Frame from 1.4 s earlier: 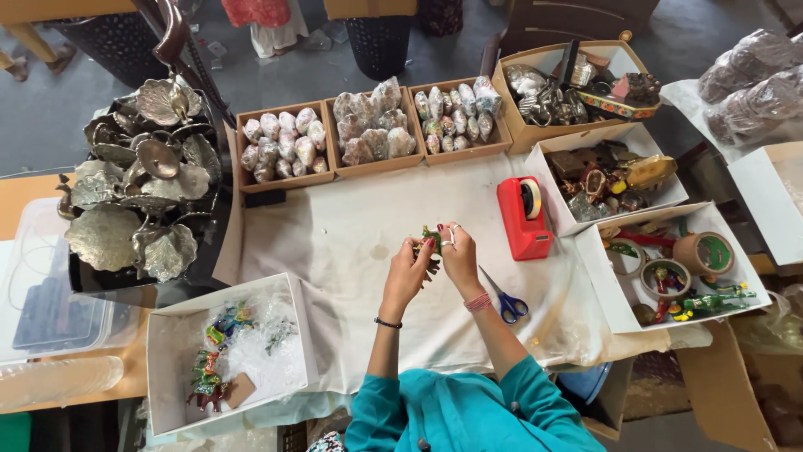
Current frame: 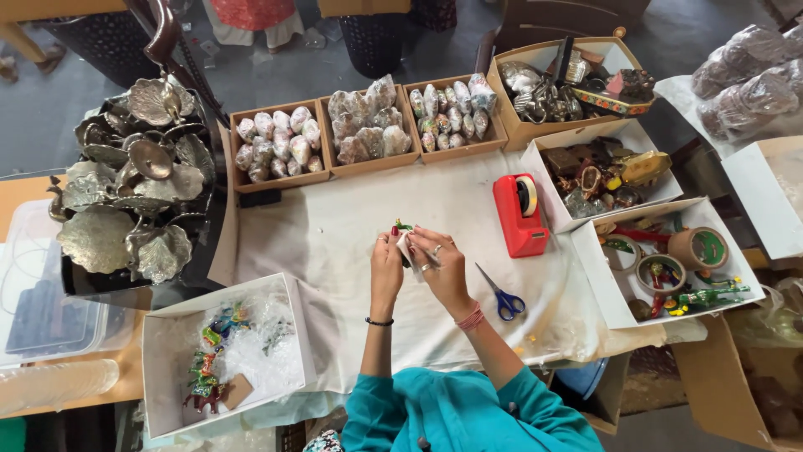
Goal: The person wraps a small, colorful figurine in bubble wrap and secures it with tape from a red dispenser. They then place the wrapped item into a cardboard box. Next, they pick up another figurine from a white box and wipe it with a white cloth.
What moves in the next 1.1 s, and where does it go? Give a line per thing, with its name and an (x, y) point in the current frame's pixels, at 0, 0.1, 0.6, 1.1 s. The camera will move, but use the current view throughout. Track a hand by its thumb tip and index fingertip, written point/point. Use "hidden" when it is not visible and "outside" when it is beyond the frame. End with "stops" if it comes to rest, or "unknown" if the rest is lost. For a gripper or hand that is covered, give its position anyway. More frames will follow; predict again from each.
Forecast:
small white cloth: (409, 250) (411, 252) (421, 242) (427, 260)
right hand: (415, 248)/(413, 234) (417, 245)/(417, 235) (425, 237)/(430, 242) (427, 245)/(421, 260)

